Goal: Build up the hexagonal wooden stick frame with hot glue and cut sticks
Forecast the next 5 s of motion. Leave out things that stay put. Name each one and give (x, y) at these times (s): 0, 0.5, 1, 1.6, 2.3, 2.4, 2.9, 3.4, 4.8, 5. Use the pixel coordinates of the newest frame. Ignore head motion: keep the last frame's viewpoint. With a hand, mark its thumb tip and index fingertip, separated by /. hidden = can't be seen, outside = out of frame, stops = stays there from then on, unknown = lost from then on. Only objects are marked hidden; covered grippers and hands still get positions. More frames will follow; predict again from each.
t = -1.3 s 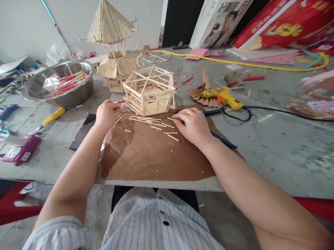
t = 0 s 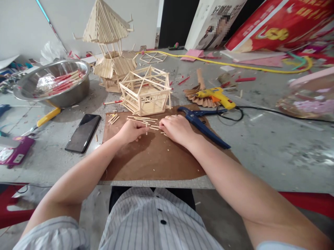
short wooden stick: (147, 130) (151, 129) (151, 130) (152, 130) (114, 110) (112, 113) hidden hidden hidden hidden
short wooden stick: hidden (153, 127) (153, 129) (154, 130) (115, 110) (113, 113) hidden hidden hidden hidden
long wooden stick: hidden hidden hidden hidden hidden hidden hidden hidden (157, 128) (166, 122)
left hand: (151, 129)/(144, 135) (156, 128)/(152, 135) (154, 131)/(150, 136) (153, 133)/(152, 138) (112, 115)/(111, 119) (109, 117)/(108, 120) (110, 118)/(109, 120) (110, 115)/(110, 116) (154, 136)/(155, 138) (149, 133)/(149, 137)
right hand: (161, 126)/(162, 128) (154, 128)/(154, 130) (155, 132)/(154, 133) (156, 130)/(150, 128) (159, 129)/(156, 122) (158, 129)/(156, 124) (161, 126)/(159, 124) (175, 119)/(171, 118) (157, 128)/(157, 129) (168, 121)/(165, 121)

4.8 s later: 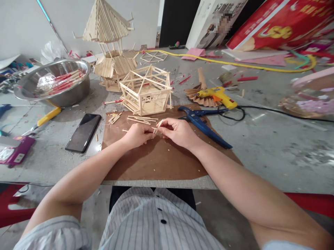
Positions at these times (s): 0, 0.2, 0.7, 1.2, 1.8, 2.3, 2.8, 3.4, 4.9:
short wooden stick: (154, 132) (150, 127) (138, 118) (141, 123) (148, 126) (149, 128) hidden hidden hidden
long wooden stick: (158, 128) (167, 121) hidden hidden (170, 119) stops
wooden stick: hidden hidden hidden hidden (149, 122) (151, 121) (156, 125) (156, 125) (155, 122)
left hand: (154, 136)/(156, 138) (150, 133)/(149, 137) (139, 124)/(137, 126) (143, 128)/(140, 129) (151, 130)/(151, 131) (153, 132)/(152, 135) stops
right hand: (158, 128)/(157, 129) (168, 121)/(166, 121) (167, 120)/(162, 119) (160, 118)/(157, 120) (153, 133)/(153, 133) (152, 134)/(152, 136) (151, 129)/(149, 128) (151, 131)/(148, 132) (151, 128)/(149, 130)

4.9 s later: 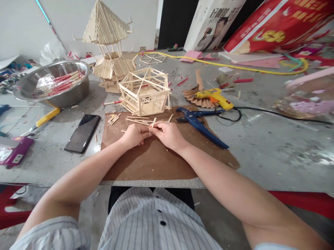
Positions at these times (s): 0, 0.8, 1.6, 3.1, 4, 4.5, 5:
blue-handled cutters: (199, 126) (187, 118) hidden (182, 149) (177, 148) (175, 147) (174, 146)
short wooden stick: hidden (147, 130) (148, 129) (150, 139) stops
wooden stick: (153, 123) (148, 121) (150, 121) (155, 132) stops
left hand: (152, 133)/(152, 137) (151, 133)/(150, 137) (154, 136)/(154, 137) (150, 145)/(147, 150) (151, 145)/(148, 149) (151, 144)/(148, 148) (149, 143)/(147, 147)
right hand: (150, 128)/(148, 131) (171, 118)/(170, 115) unknown

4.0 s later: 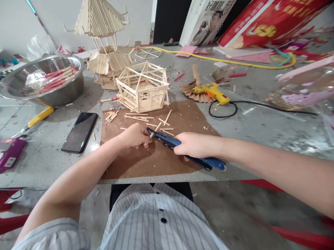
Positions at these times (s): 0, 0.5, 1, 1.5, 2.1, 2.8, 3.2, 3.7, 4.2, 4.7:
blue-handled cutters: (177, 144) (175, 143) (174, 142) (174, 140) (191, 121) (194, 127) stops
wooden stick: (156, 129) (155, 129) (154, 129) (150, 133) hidden hidden hidden hidden hidden hidden
bunch of loose wooden sticks: (140, 117) (140, 117) (140, 117) (140, 117) (140, 117) (140, 117) (137, 117) (138, 116) (145, 114) (148, 114)
left hand: (151, 141)/(149, 146) (151, 140)/(148, 145) (149, 140)/(147, 144) (149, 140)/(147, 143) (116, 110)/(113, 113) (109, 115)/(109, 116) (110, 115)/(108, 118) (109, 114)/(108, 117) (109, 112)/(108, 116) (116, 99)/(114, 95)
right hand: (178, 153)/(178, 154) (173, 152)/(176, 155) (163, 146)/(174, 152) (163, 146)/(173, 152) (182, 124)/(194, 114) (114, 128)/(116, 124) (133, 124)/(132, 125) (126, 128)/(127, 121) (145, 123)/(143, 123) (149, 121)/(146, 120)

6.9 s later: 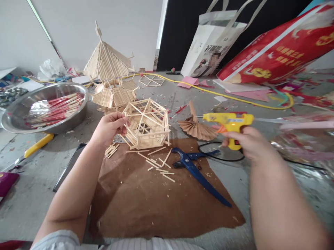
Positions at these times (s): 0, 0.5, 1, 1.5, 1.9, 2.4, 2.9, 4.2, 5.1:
yellow hot glue gun: (231, 123) (177, 122) (168, 125) (165, 124) (165, 123) (165, 122) (166, 120) (166, 117) (207, 128)
right hand: (220, 133)/(220, 135) (175, 130)/(174, 134) (168, 130)/(170, 141) (165, 127)/(167, 137) (165, 126)/(167, 136) (165, 125)/(167, 133) (165, 122)/(167, 132) (165, 120)/(168, 130) (207, 122)/(211, 132)

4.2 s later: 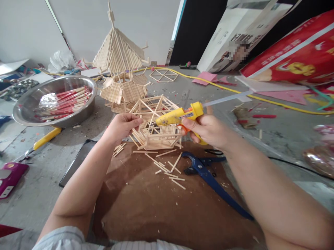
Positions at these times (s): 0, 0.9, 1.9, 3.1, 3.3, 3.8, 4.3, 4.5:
yellow hot glue gun: (183, 117) (227, 132) (231, 128) stops
small wooden stick piece: (144, 120) (142, 118) (147, 120) (151, 126) (151, 126) (148, 126) (147, 129) (148, 129)
left hand: (144, 120)/(140, 125) (144, 119)/(140, 125) (152, 124)/(146, 129) (148, 139)/(145, 133) stops
right hand: (181, 121)/(183, 131) (228, 124)/(231, 136) (145, 120)/(147, 118) (149, 122)/(153, 117) (149, 122)/(153, 118) (150, 122)/(148, 120) (148, 129)/(145, 129) (148, 129)/(146, 130)

